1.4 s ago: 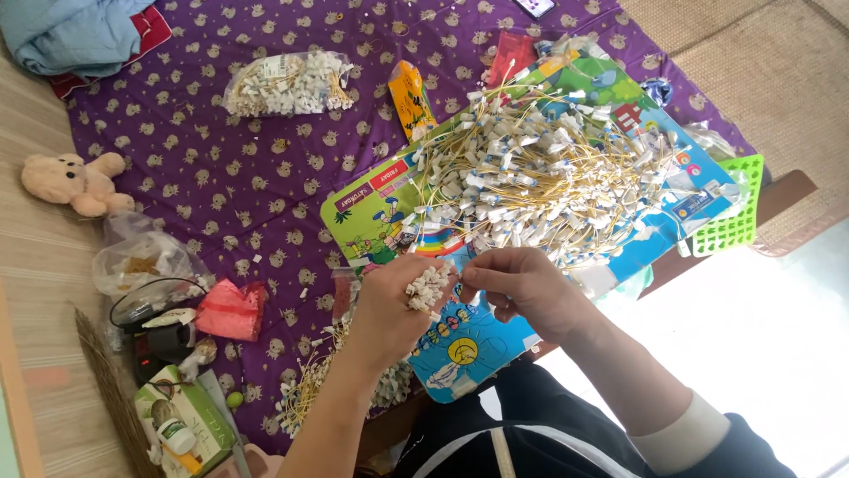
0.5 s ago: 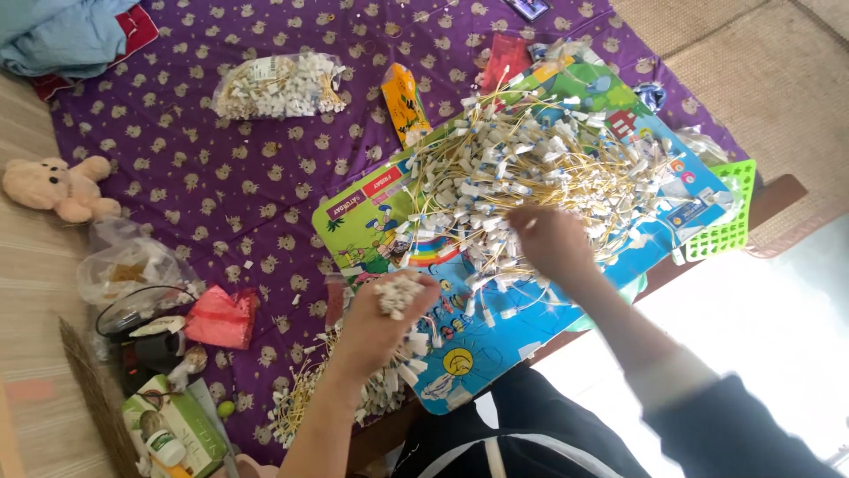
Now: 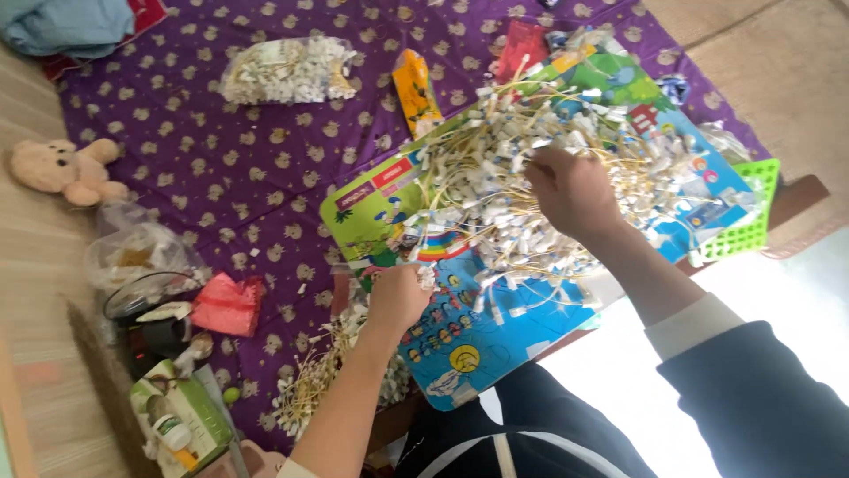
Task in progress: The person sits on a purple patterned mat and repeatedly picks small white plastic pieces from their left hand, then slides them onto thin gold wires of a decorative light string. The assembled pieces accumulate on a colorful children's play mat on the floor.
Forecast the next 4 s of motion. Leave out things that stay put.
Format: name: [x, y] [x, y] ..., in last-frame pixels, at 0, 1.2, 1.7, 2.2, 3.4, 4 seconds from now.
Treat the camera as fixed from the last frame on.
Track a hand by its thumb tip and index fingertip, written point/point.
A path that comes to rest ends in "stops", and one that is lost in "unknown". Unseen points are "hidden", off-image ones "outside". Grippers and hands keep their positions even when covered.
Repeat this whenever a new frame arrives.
bundle of yellow wires with white connectors: [423, 279] [432, 281] [423, 282] [439, 295] [370, 286] [439, 288]
yellow wire with white connectors: [525, 165] [454, 249] [453, 252] [461, 267] hidden hidden
yellow wire with white connectors: hidden hidden hidden hidden [470, 252] [486, 223]
left hand: [432, 292]/[422, 282] [468, 266]/[458, 253] [452, 265]/[457, 253] [455, 284]/[468, 257] [391, 290]/[394, 296] [428, 297]/[433, 288]
right hand: [526, 171]/[531, 164] [461, 251]/[453, 255] [464, 268]/[454, 249] [474, 277]/[468, 280] [468, 272]/[477, 275] [502, 223]/[498, 216]

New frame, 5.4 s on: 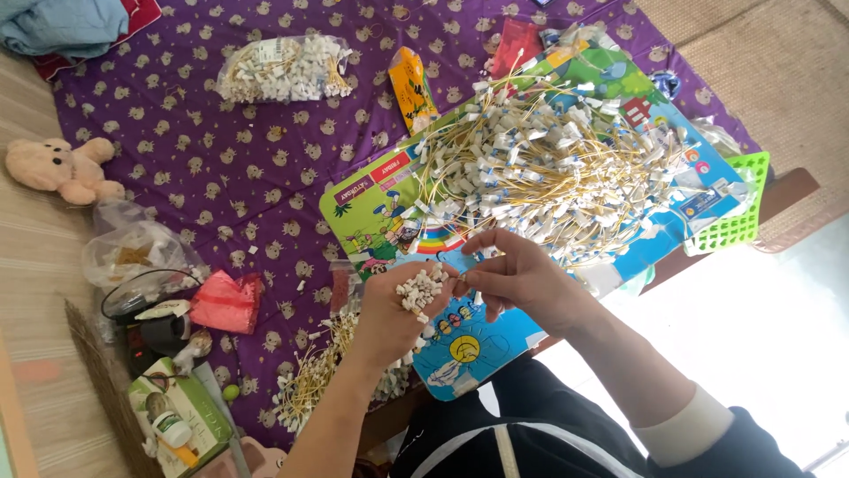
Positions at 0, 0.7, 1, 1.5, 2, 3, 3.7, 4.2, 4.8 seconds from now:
bundle of yellow wires with white connectors: [421, 293] [419, 295] [401, 288] [399, 286] [445, 286] [419, 281] [413, 290] [424, 283] [431, 273]
yellow wire with white connectors: hidden hidden hidden [469, 244] [483, 222] [451, 267] [452, 275] hidden hidden
left hand: [450, 281]/[454, 269] [450, 294]/[453, 277] [436, 287]/[431, 264] [402, 305]/[402, 287] [433, 293]/[431, 281] [453, 266]/[457, 264] [453, 287]/[457, 277] [451, 295]/[458, 276] [431, 284]/[425, 278]
right hand: [466, 281]/[459, 255] [462, 290]/[455, 293] [472, 248]/[463, 252] [468, 255]/[471, 255] [494, 217]/[497, 209] [462, 275]/[457, 241] [462, 278]/[453, 282] [491, 267]/[471, 272] [564, 181]/[564, 168]

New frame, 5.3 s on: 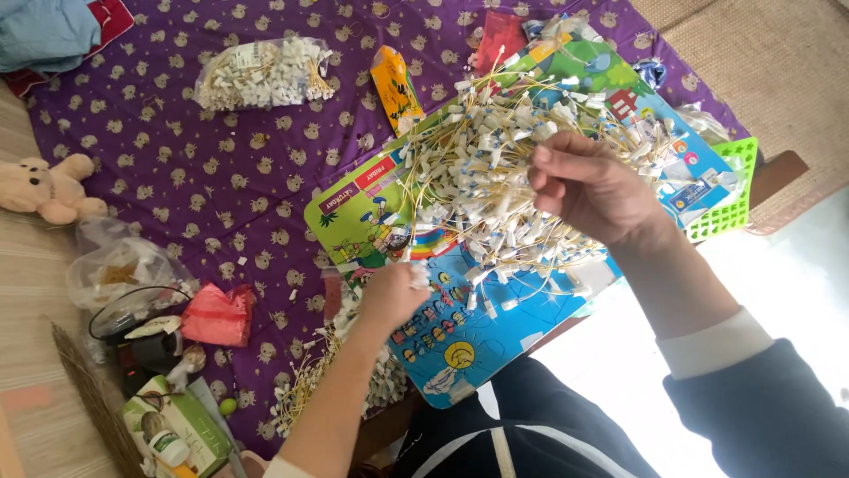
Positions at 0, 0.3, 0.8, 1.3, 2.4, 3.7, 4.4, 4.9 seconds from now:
bundle of yellow wires with white connectors: [417, 276] [383, 282] [400, 299] [400, 306] [407, 316] [390, 299] [332, 313] [415, 288]
yellow wire with white connectors: [520, 175] [442, 243] [429, 264] [438, 277] [382, 285] hidden hidden hidden
left hand: [426, 293]/[414, 288] [416, 287]/[404, 291] [433, 274]/[435, 263] [437, 289]/[443, 278] [433, 299]/[442, 284] [409, 296]/[415, 302] [359, 292]/[364, 287] [415, 296]/[413, 299]
right hand: [534, 155]/[535, 160] [462, 242]/[459, 236] [439, 272]/[435, 280] [453, 287]/[437, 262] [453, 299]/[446, 302] [497, 240]/[491, 244] [579, 262]/[576, 255] [561, 247]/[558, 246]

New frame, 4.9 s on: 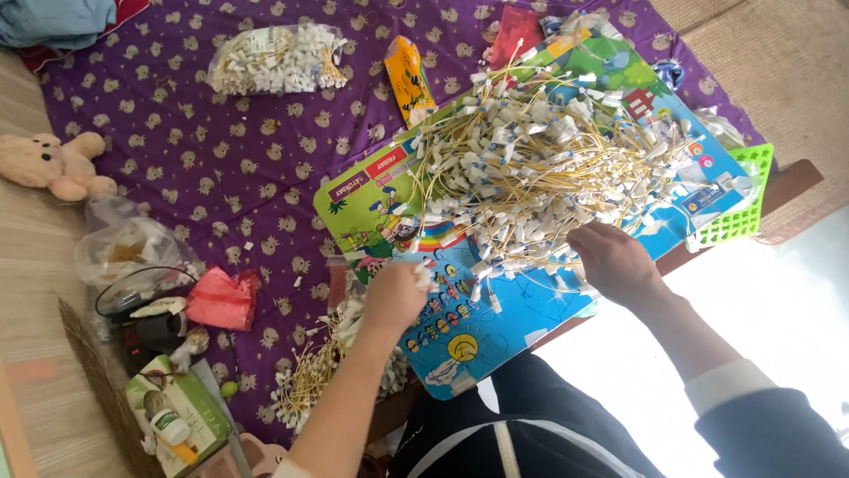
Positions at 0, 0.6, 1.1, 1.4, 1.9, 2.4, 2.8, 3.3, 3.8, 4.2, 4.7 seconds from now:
bundle of yellow wires with white connectors: [423, 278] [422, 259] [420, 278] [424, 293] [424, 296] [433, 309] [432, 309] [427, 309] [385, 294] [438, 274] [434, 272]
yellow wire with white connectors: [568, 250] [492, 312] [452, 274] [451, 272] [456, 283] [459, 287] [458, 285] hidden hidden hidden hidden
left hand: [423, 286]/[421, 289] [424, 267]/[420, 257] [442, 274]/[440, 270] [445, 279]/[453, 271] [449, 294]/[458, 276] [455, 295]/[464, 276] [450, 290]/[465, 274] [462, 322]/[456, 298] [418, 292]/[409, 284] [437, 270]/[429, 284] [446, 280]/[431, 289]
right hand: [573, 243]/[569, 241] [525, 281]/[516, 282] [456, 273]/[454, 280] [457, 273]/[453, 281] [469, 291]/[455, 262] [467, 287]/[458, 297] [468, 282]/[458, 290] [518, 288]/[500, 282] [523, 299]/[520, 276] [518, 307]/[514, 285] [489, 299]/[484, 294]

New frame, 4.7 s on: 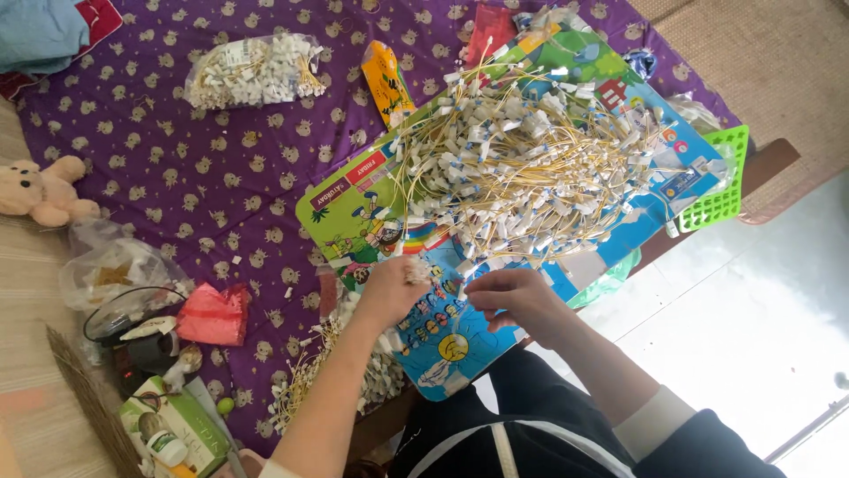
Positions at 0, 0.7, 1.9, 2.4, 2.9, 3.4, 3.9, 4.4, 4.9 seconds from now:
bundle of yellow wires with white connectors: [415, 275] [413, 308] [420, 318] [413, 319] [408, 323] [375, 305] [385, 295] [423, 272] [387, 267]
yellow wire with white connectors: hidden hidden hidden hidden hidden hidden hidden [428, 309] [471, 299]
left hand: [427, 281]/[413, 292] [445, 296]/[449, 282] [447, 301]/[450, 285] [435, 299]/[446, 286] [438, 311]/[449, 295] [414, 295]/[411, 279] [404, 300]/[397, 305] [419, 280]/[412, 273] [406, 277]/[390, 289]
right hand: [470, 298]/[466, 294] [453, 287]/[447, 296] [459, 290]/[451, 294] [457, 295]/[449, 291] [457, 298]/[451, 300] [498, 248]/[493, 247] [496, 266]/[495, 268] [434, 320]/[427, 315] [481, 305]/[478, 295]

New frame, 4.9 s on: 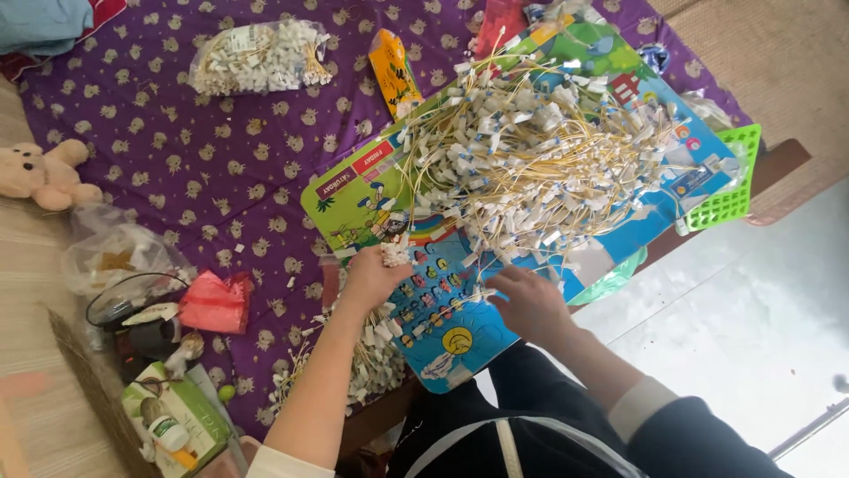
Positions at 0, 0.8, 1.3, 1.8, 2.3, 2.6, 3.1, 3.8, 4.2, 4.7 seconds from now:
bundle of yellow wires with white connectors: [394, 258] [390, 279] [417, 293] [409, 295] [325, 272] [413, 302] [411, 313] [418, 314] stops
yellow wire with white connectors: [478, 292] [436, 287] [441, 278] [444, 279] [407, 288] [443, 281] [445, 295] stops
left hand: [413, 268]/[397, 280] [421, 282]/[424, 252] [433, 291]/[438, 247] [430, 291]/[436, 270] [348, 276]/[336, 251] [439, 299]/[444, 280] [439, 306]/[442, 289] [440, 305]/[446, 287] [434, 299]/[445, 284] [436, 299]/[449, 286]
right hand: [488, 298]/[485, 288] [450, 283]/[447, 277] [445, 279]/[446, 283] [453, 276]/[453, 280] [469, 287]/[462, 270] [455, 290]/[451, 264] [452, 302]/[447, 301] [453, 296]/[449, 299] stops

